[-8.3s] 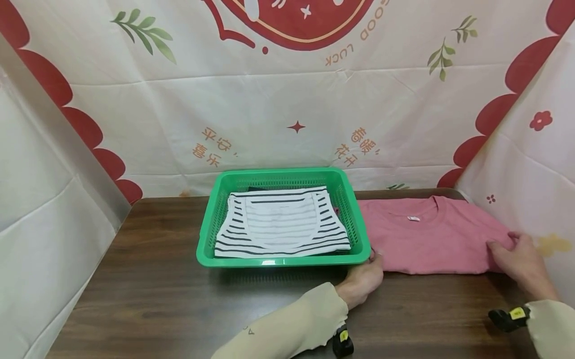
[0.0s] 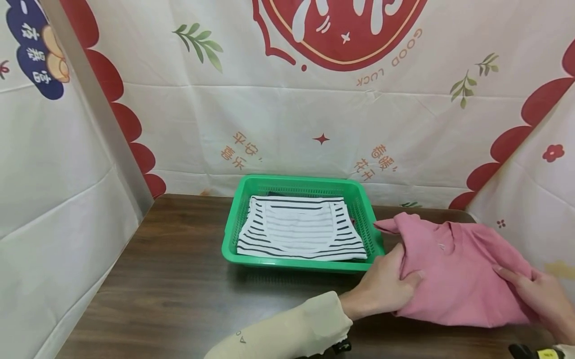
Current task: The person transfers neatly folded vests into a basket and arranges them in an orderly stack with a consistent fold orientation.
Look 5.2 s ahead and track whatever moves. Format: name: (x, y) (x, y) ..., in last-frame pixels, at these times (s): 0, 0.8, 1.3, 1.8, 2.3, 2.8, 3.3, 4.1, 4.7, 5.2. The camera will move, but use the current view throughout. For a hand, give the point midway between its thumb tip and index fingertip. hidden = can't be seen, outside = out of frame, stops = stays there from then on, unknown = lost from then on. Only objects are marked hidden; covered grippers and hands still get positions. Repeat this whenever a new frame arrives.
folded pink shirt: (461, 273) (438, 261) (427, 255) (411, 247) (393, 238) (376, 228) (354, 221) (328, 213) (318, 210) (315, 211)
left hand: (430, 265) (402, 247) (387, 238) (370, 231) (349, 218) (330, 208) (308, 198) (282, 194) (272, 194) (270, 197)
right hand: (514, 269) (499, 257) (487, 251) (471, 242) unknown

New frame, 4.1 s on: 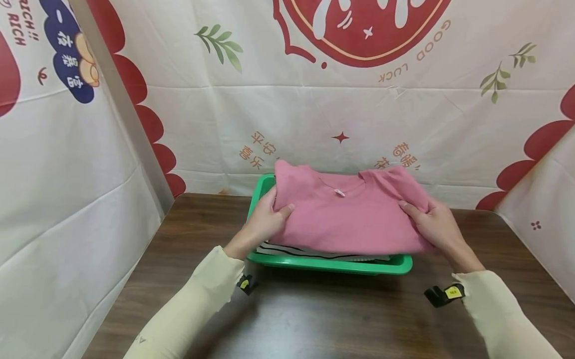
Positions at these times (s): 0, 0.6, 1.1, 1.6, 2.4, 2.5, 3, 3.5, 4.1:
folded pink shirt: (349, 213) (338, 210) (335, 211) (333, 214) (331, 222) (330, 223) (327, 225) stops
left hand: (302, 194) (291, 194) (289, 196) (289, 197) (290, 206) (290, 206) (290, 208) (287, 209) (277, 209)
right hand: (414, 206) (401, 204) (398, 205) (395, 206) (389, 211) (389, 212) (391, 214) (393, 213) (391, 226)

